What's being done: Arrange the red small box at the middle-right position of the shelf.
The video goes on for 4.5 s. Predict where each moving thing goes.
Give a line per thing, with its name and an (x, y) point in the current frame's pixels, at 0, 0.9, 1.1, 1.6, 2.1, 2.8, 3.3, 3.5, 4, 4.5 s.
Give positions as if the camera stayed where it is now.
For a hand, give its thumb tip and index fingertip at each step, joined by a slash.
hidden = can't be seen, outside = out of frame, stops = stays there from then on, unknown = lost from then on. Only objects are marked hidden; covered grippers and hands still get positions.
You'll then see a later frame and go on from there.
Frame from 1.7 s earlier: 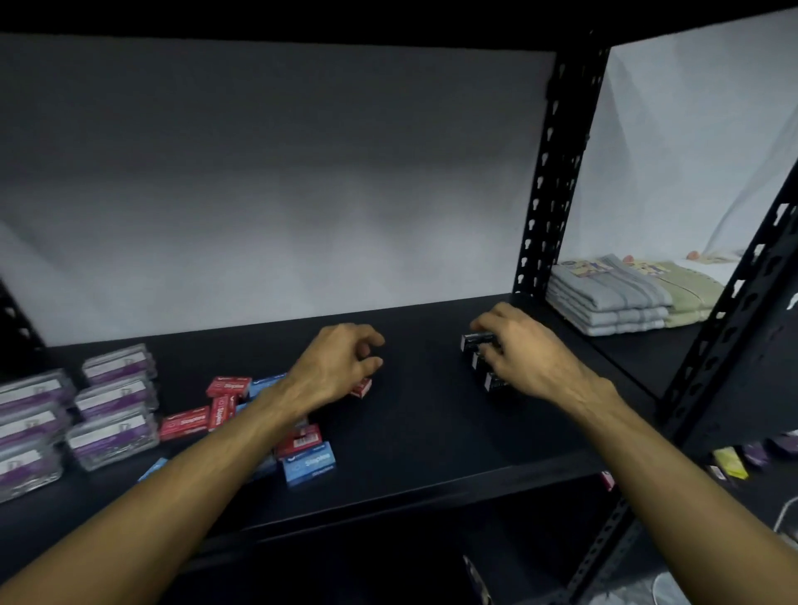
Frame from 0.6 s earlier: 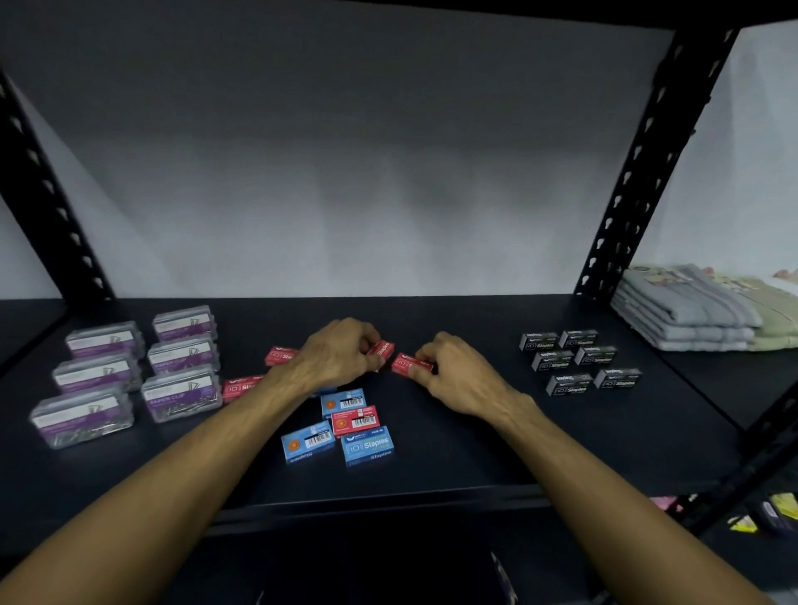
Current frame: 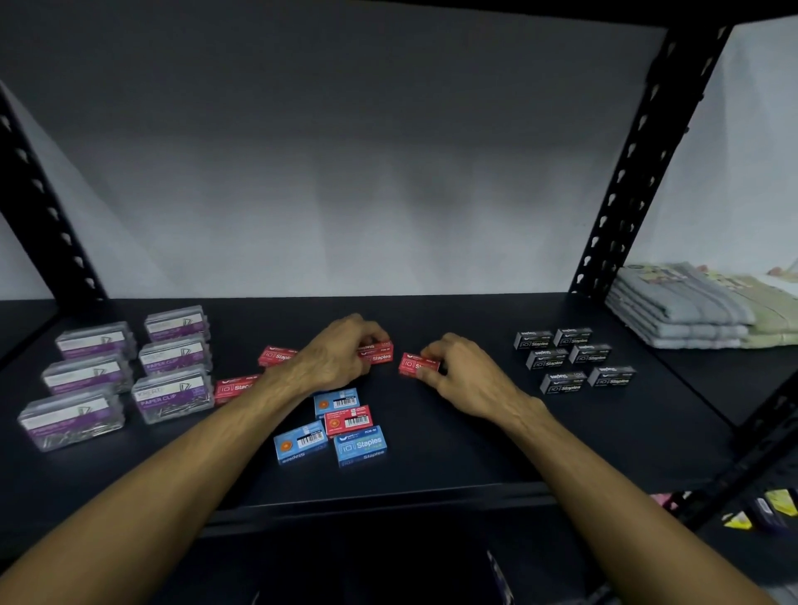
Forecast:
small red staple box: (375, 353) (397, 347) (417, 345) (431, 344) stops
small red staple box: (418, 365) (455, 345) (467, 344) stops
small red staple box: (236, 388) (236, 388) (236, 388) (236, 388) (236, 388) hidden hidden hidden (252, 383) (262, 389)
small red staple box: (274, 383) (274, 383) (274, 383) (274, 383) (274, 383) (274, 383) (274, 383) (274, 383) (273, 378) (311, 378)
left hand: (367, 362)/(387, 336) (398, 346)/(405, 339) (418, 345)/(425, 340) (429, 344)/(438, 338) (431, 345)/(438, 334) (388, 328)/(389, 291) (285, 353)/(291, 335) (262, 372)/(269, 352) (244, 386)/(252, 357) (264, 394)/(263, 358)
right hand: (414, 368)/(419, 352) (461, 341)/(454, 336) (479, 338)/(469, 337) (482, 338)/(471, 338) (479, 339)/(469, 336) (445, 336)/(444, 303) (343, 363)/(340, 340) (296, 377)/(295, 356) (251, 385)/(276, 353) (299, 385)/(305, 351)

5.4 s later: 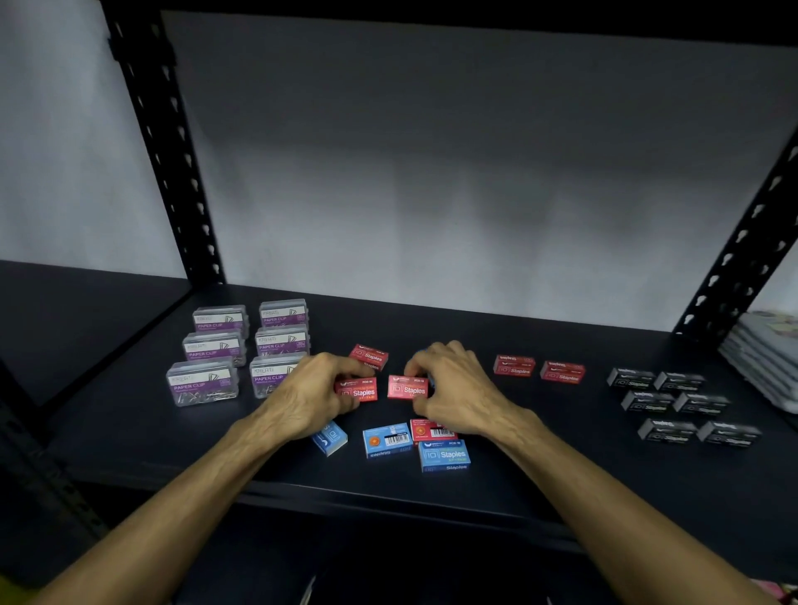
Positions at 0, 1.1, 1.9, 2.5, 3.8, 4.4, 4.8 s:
small red staple box: (357, 389) (452, 374) (520, 391) stops
small red staple box: (408, 387) (517, 380) (576, 398) stops
small red staple box: (368, 357) (368, 357) (368, 357) (368, 357) (377, 363) (383, 374) (383, 374)
small red staple box: (433, 430) (433, 430) (433, 430) (433, 430) (433, 425) (438, 415) (439, 409)
left hand: (359, 399)/(374, 364) (448, 374)/(462, 361) (514, 390)/(529, 381) (519, 390)/(520, 364) (370, 364)/(379, 344) (378, 382)/(387, 364) (381, 381)/(387, 366)
right hand: (410, 399)/(404, 371) (531, 380)/(514, 373) (597, 400)/(582, 403) (587, 395)/(574, 377) (438, 423)/(424, 407) (435, 422)/(430, 399) (445, 395)/(431, 387)

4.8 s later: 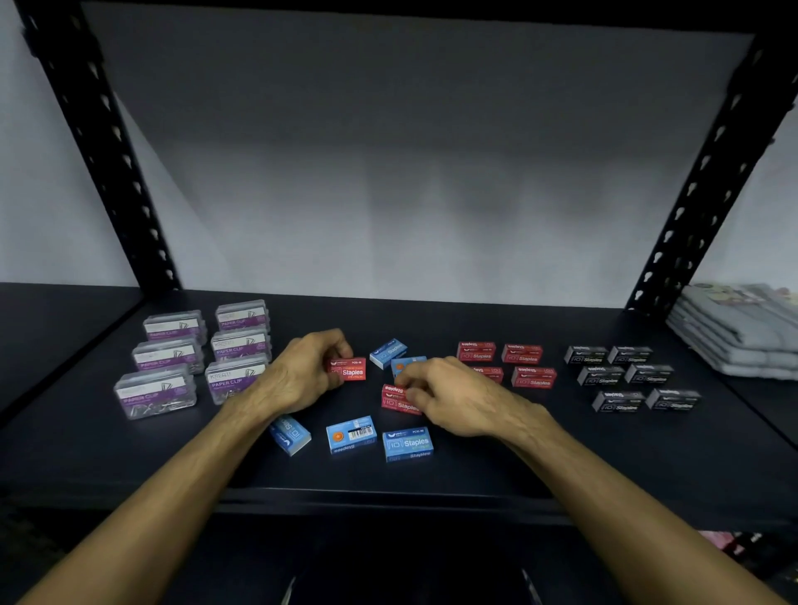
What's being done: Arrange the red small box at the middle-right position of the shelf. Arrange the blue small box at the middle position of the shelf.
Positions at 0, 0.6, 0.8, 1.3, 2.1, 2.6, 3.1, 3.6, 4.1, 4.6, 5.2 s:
small red staple box: (347, 369) (348, 374) (367, 371) (462, 384) (491, 404) (484, 405) stops
small red staple box: (401, 399) (403, 399) (425, 387) (518, 383) (545, 405) (552, 403) stops
small blue staple box: (388, 353) (388, 353) (388, 353) (388, 353) (388, 353) (388, 353) (388, 353) (386, 350) (367, 343) (364, 347) (353, 343)
small blue staple box: (408, 365) (408, 365) (408, 365) (408, 365) (408, 365) (408, 365) (408, 365) (405, 365) (405, 359) (405, 354) (393, 342)
left hand: (344, 377)/(350, 361) (343, 380)/(350, 366) (361, 377)/(371, 357) (458, 391)/(468, 378) (484, 405)/(495, 393) (479, 380)/(476, 357) (388, 340)/(383, 315) (382, 352)/(381, 343) (362, 343)/(360, 338) (361, 348)/(370, 332) (346, 344)/(354, 337)
right hand: (406, 386)/(394, 379) (408, 392)/(396, 374) (429, 382)/(418, 363) (533, 378)/(521, 379) (567, 400)/(547, 400) (537, 379)/(538, 364) (434, 358)/(420, 353) (418, 367)/(402, 354) (425, 355)/(410, 359) (425, 352)/(400, 340) (406, 340)/(391, 327)

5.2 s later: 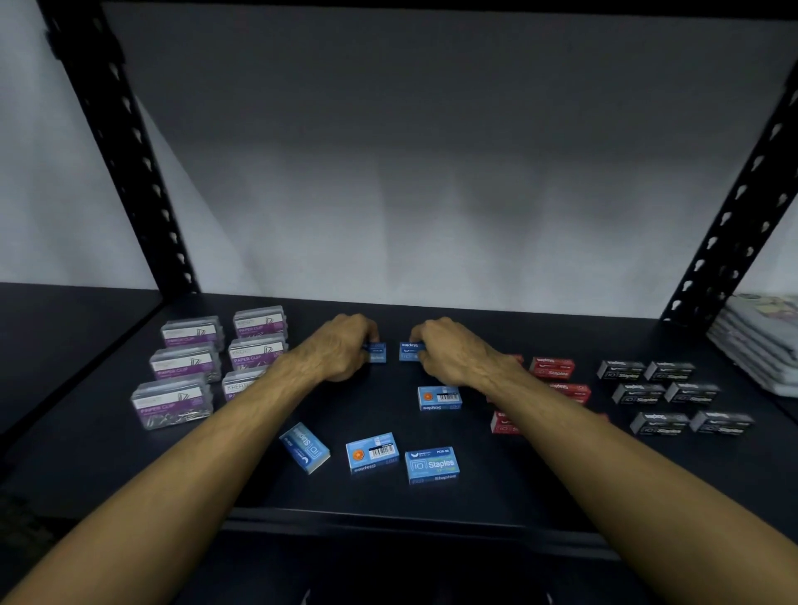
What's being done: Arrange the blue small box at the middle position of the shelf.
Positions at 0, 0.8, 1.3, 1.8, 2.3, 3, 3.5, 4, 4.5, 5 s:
small blue staple box: (372, 452) (372, 452) (369, 453) (369, 457) (369, 450) (375, 433) (377, 430) (378, 431) (382, 417) (415, 364)
small blue staple box: (304, 448) (304, 448) (307, 455) (307, 452) (307, 448) (313, 437) (309, 431) (308, 439) (323, 425) (365, 369)
left hand: (365, 353)/(374, 346) (375, 347)/(373, 314) (309, 434)/(336, 416) (308, 464)/(313, 438) (308, 460)/(306, 438) (319, 444)/(329, 432) (320, 437)/(334, 414) (316, 449)/(316, 424) (330, 427)/(338, 416) (362, 365)/(369, 350)
right hand: (427, 350)/(412, 336) (429, 349)/(416, 327) (362, 463)/(351, 433) (365, 469)/(352, 438) (368, 447)/(355, 434) (382, 432)/(366, 410) (386, 429)/(371, 406) (387, 430)/(371, 408) (389, 417)/(378, 404) (431, 365)/(414, 345)

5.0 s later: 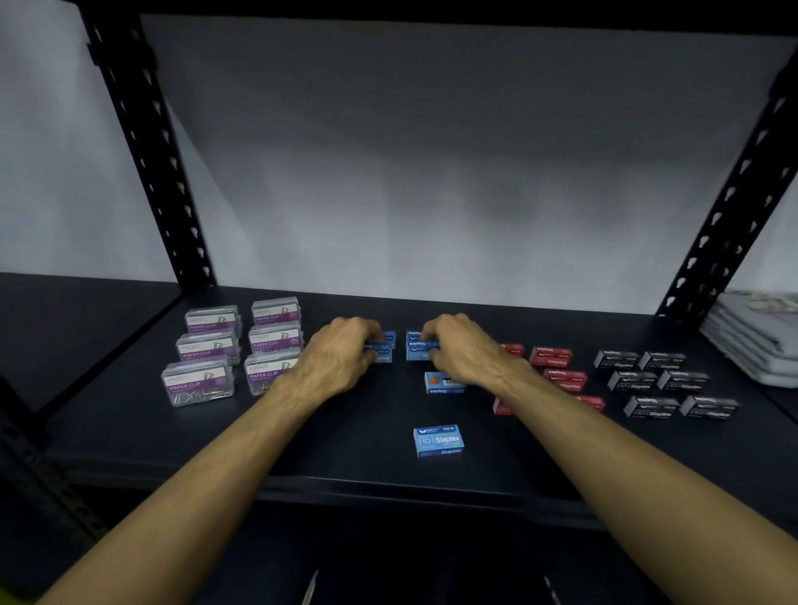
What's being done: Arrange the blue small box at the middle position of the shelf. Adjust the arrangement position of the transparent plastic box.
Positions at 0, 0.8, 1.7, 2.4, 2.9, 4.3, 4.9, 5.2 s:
small blue staple box: (444, 383) (444, 383) (449, 385) (447, 387) (441, 380) (428, 379) (434, 377) (437, 376)
small blue staple box: (438, 440) (438, 440) (438, 436) (402, 424) (392, 419) (378, 375) hidden hidden
left hand: (374, 350)/(380, 338) (382, 349)/(383, 324) (447, 440)/(438, 417) (402, 431)/(399, 423) (392, 423)/(392, 412) (378, 373)/(379, 361) (260, 313)/(261, 301) (199, 353)/(198, 335)
right hand: (438, 351)/(422, 334) (438, 356)/(426, 334) (458, 363)/(447, 357) (448, 392)/(438, 369) (451, 370)/(434, 356) (435, 377)/(424, 361) (325, 348)/(322, 326) (267, 359)/(264, 327)

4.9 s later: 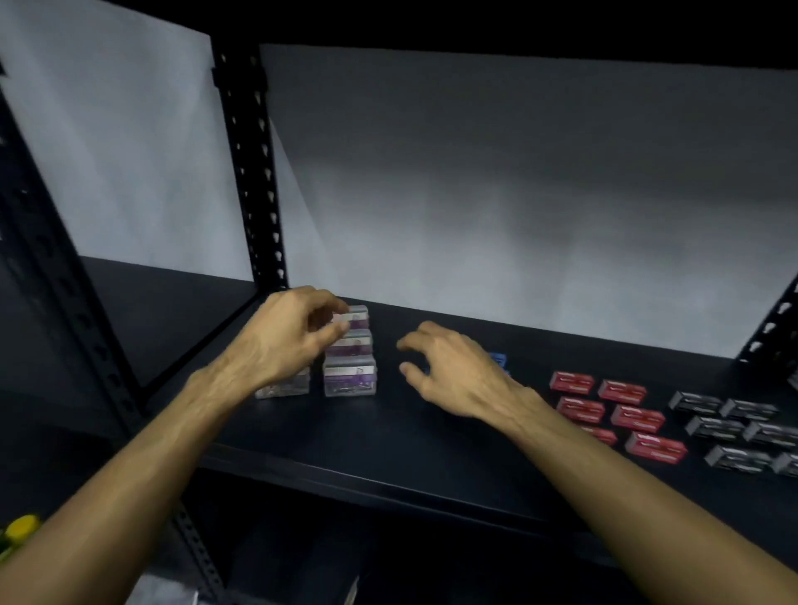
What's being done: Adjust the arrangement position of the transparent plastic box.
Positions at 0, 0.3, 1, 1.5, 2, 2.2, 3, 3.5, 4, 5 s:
clear paper clip box with purple label: (284, 383) (284, 383) (296, 380) (296, 379) (296, 379) (296, 379) (297, 380) (303, 377) stops
clear paper clip box with purple label: (288, 346) (288, 346) (288, 346) (288, 346) (301, 348) (305, 350) (302, 353) (308, 353) stops
clear paper clip box with purple label: (292, 319) (292, 319) (292, 319) (292, 319) (292, 319) (292, 319) (292, 319) (292, 319) (292, 319) (307, 324)
left hand: (347, 319)/(346, 308) (284, 351)/(283, 333) (301, 375)/(313, 353) (282, 317)/(285, 307) (304, 324)/(316, 330) (309, 327)/(323, 333) (300, 390)/(318, 334) (302, 387)/(326, 350) (319, 340)/(322, 307) (311, 314)/(322, 311)
right hand: (401, 359)/(396, 337) (345, 363)/(342, 332) (343, 377)/(341, 357) (339, 329)/(343, 324) (333, 327)/(329, 331) (342, 330)/(336, 335) (330, 393)/(342, 334) (340, 389)/(341, 350) (322, 354)/(340, 320) (347, 311)/(338, 307)

